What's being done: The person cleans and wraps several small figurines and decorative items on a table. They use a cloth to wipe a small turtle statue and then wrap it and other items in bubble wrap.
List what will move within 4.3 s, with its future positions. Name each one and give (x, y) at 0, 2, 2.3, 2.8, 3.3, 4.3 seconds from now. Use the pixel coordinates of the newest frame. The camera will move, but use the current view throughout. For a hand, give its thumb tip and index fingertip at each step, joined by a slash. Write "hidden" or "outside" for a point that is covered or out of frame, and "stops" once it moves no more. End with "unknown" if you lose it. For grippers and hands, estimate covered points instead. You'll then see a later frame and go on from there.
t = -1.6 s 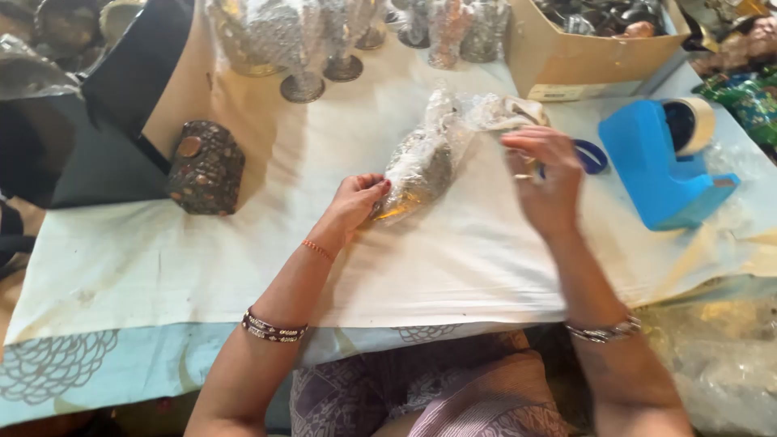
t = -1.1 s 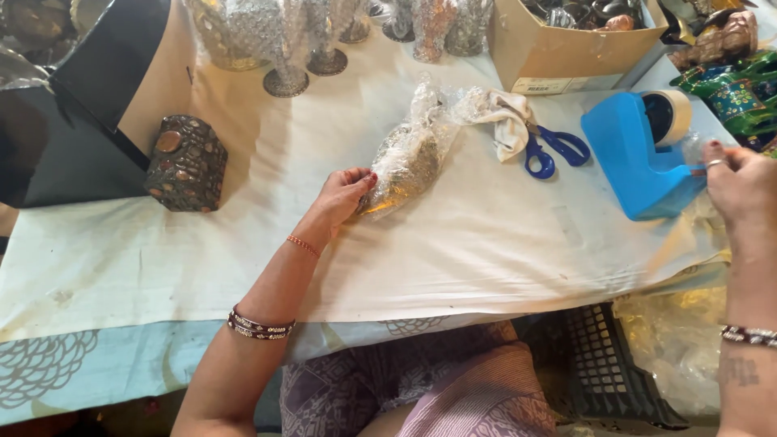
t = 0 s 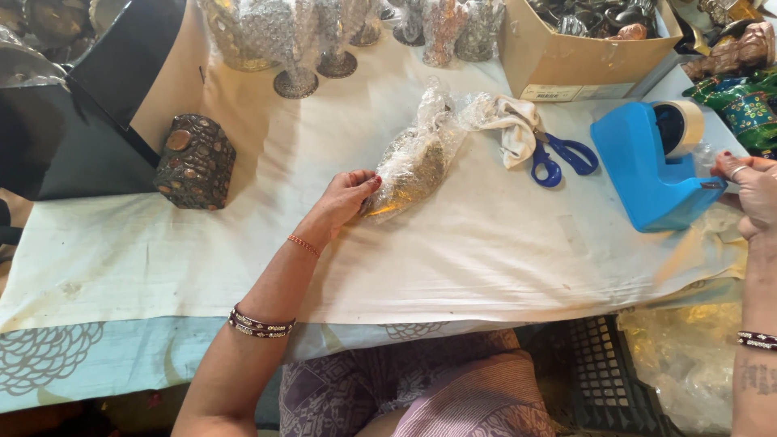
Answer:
bubble-wrapped leaf-shaped metal ornament: (413, 161) (422, 158) (422, 157) (413, 147) stops

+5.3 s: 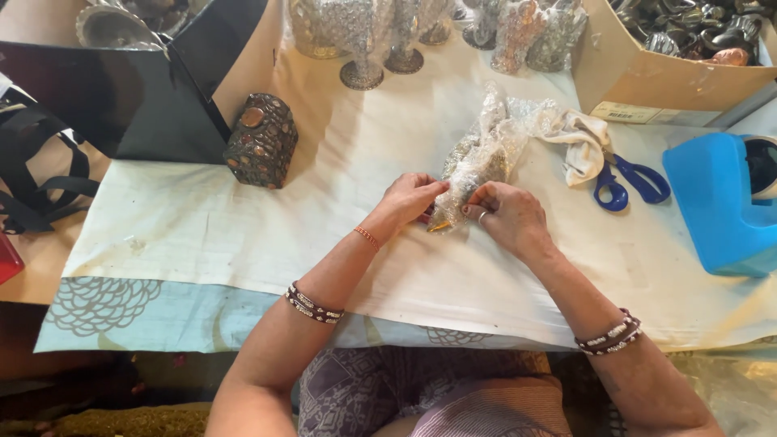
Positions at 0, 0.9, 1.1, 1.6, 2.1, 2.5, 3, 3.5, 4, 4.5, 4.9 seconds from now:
bubble-wrapped leaf-shaped metal ornament: (478, 161) (477, 129) (466, 148) (411, 170) (417, 176) (409, 175) (408, 176) (407, 176) (406, 178) (399, 175) (407, 183)
left hand: (450, 185)/(445, 194) (417, 148)/(421, 141) (411, 163)/(415, 155) (353, 149)/(361, 148) (436, 165)/(418, 147) (446, 143)/(441, 139) (455, 137)/(455, 126) (460, 149)/(449, 135) (454, 137)/(450, 134) (456, 195)/(469, 190) (469, 212)/(466, 204)
right hand: (468, 210)/(474, 204) (547, 114)/(511, 119) (511, 136)/(501, 132) (451, 168)/(440, 176) (455, 161)/(463, 186) (470, 154)/(483, 148) (473, 168)/(473, 158) (490, 159)/(488, 152) (484, 168)/(479, 160) (488, 169)/(488, 153) (494, 167)/(486, 155)

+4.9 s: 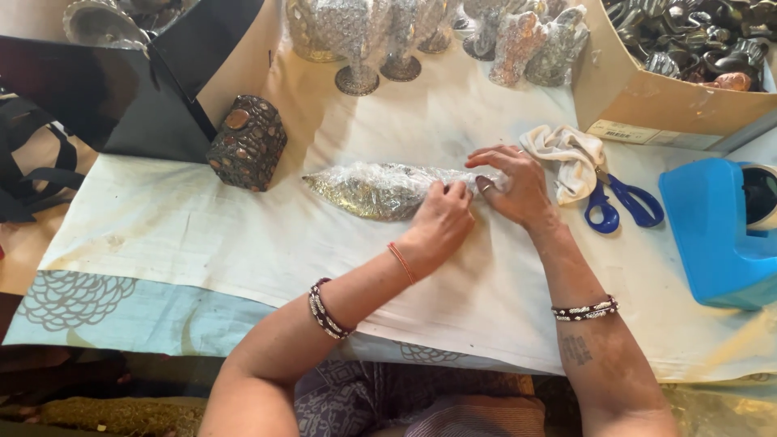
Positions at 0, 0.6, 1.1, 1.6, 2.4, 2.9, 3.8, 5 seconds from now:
bubble-wrapped leaf-shaped metal ornament: (391, 191) (389, 189) (385, 186) (385, 180) (372, 160) (370, 160) (366, 162) (363, 164)
left hand: (453, 223)/(451, 215) (463, 207)/(465, 199) (454, 201)/(458, 176) (450, 188)/(462, 168) (441, 160)/(439, 158) (440, 165)/(442, 161) (438, 167)/(430, 163) (438, 165)/(434, 158)
right hand: (479, 181)/(471, 167) (479, 202)/(461, 178) (485, 193)/(466, 174) (482, 184)/(475, 165) (481, 166)/(473, 160) (461, 177)/(455, 148) (483, 156)/(486, 137) (489, 160)/(493, 144)

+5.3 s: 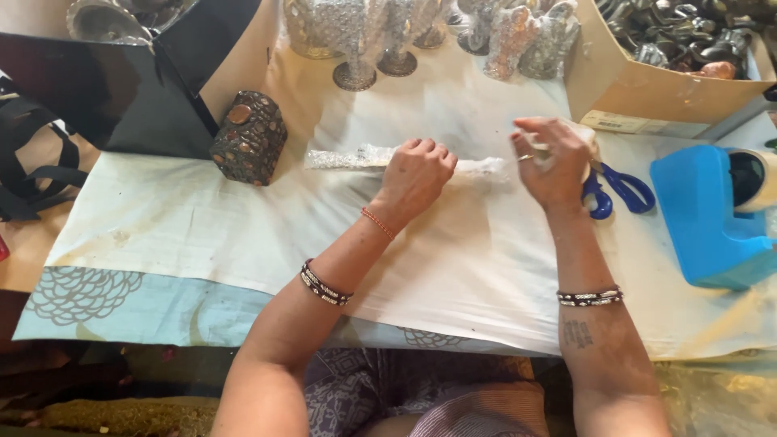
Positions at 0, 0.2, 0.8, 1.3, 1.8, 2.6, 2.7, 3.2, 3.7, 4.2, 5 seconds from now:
bubble-wrapped leaf-shaped metal ornament: (384, 159) (382, 162) (381, 163) (384, 161) (385, 161) (386, 159) (387, 159) (395, 163) (397, 190) stops
left hand: (437, 166)/(438, 167) (436, 166)/(439, 164) (432, 164)/(439, 154) (435, 167)/(439, 160) (435, 168)/(438, 164) (436, 167)/(440, 165) (437, 167)/(440, 165) (446, 174)/(448, 174) (453, 191)/(452, 186) (452, 191)/(452, 188) (460, 189)/(452, 189)
right hand: (512, 135)/(518, 124) (469, 169)/(470, 149) (553, 188)/(555, 184) outside outside outside outside/(773, 279) outside (623, 216)/(614, 216) (467, 175)/(465, 187) (471, 186)/(469, 193)

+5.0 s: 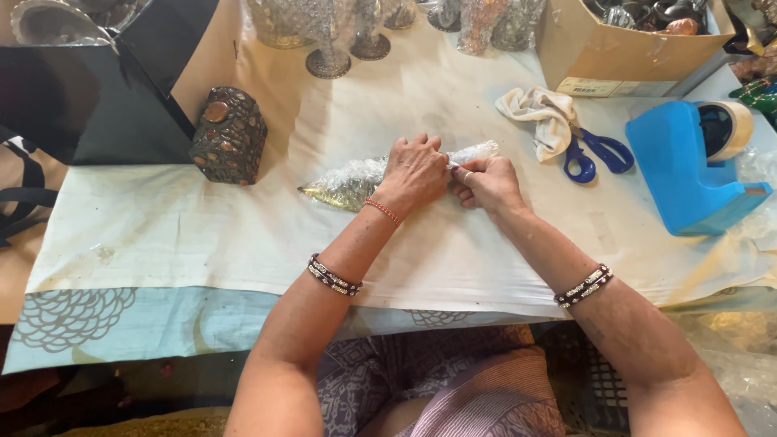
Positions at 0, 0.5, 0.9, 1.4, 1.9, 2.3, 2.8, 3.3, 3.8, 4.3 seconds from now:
bubble-wrapped leaf-shaped metal ornament: (374, 180) (375, 179) (376, 177) (377, 179) (376, 178) (368, 180) (361, 179) (337, 174) (405, 115) (397, 87)
left hand: (443, 172)/(435, 173) (443, 196)/(436, 172) (443, 191)/(437, 172) (442, 192)/(437, 175) (440, 171)/(436, 168) (437, 177)/(433, 170) (435, 184)/(431, 169) (417, 170)/(425, 129) (460, 164)/(438, 173) (384, 98)/(391, 93)
right hand: (453, 167)/(452, 175) (457, 172)/(456, 175) (461, 171)/(458, 173) (459, 176)/(469, 179) (454, 179)/(474, 180) (452, 179)/(453, 163) (455, 188)/(451, 164) (440, 168)/(437, 158) (476, 149)/(469, 142) (471, 135)/(461, 149)

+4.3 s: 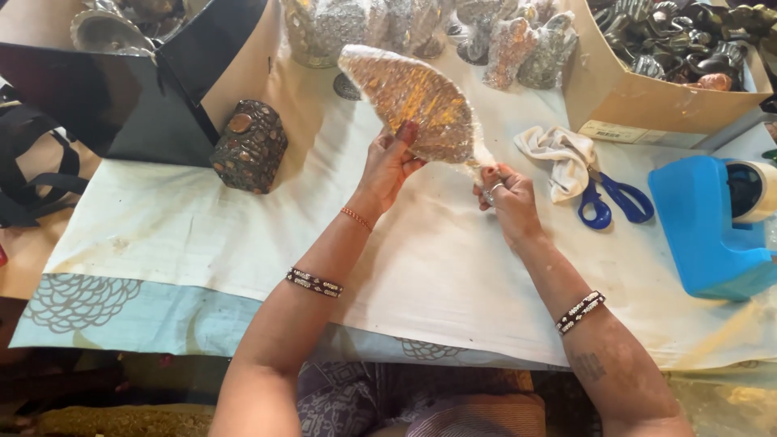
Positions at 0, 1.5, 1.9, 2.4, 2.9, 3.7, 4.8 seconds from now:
bubble-wrapped leaf-shaped metal ornament: (421, 113) (442, 125) (441, 122) (425, 144) (427, 144) (425, 132) (420, 136)
small dark chest with copper decorations: (249, 146) (249, 146) (249, 146) (233, 143) (255, 119) (518, 109) (510, 123)
left hand: (408, 123)/(416, 118) (426, 144)/(435, 150) (469, 183)/(458, 195) (290, 134)/(248, 89) (286, 138)/(243, 95) (535, 135)/(511, 94) (420, 181)/(414, 172)
right hand: (490, 165)/(479, 177) (488, 174)/(477, 173) (484, 173)/(474, 174) (456, 183)/(447, 186) (472, 159)/(475, 176) (463, 191)/(472, 190) (435, 206)/(431, 195)

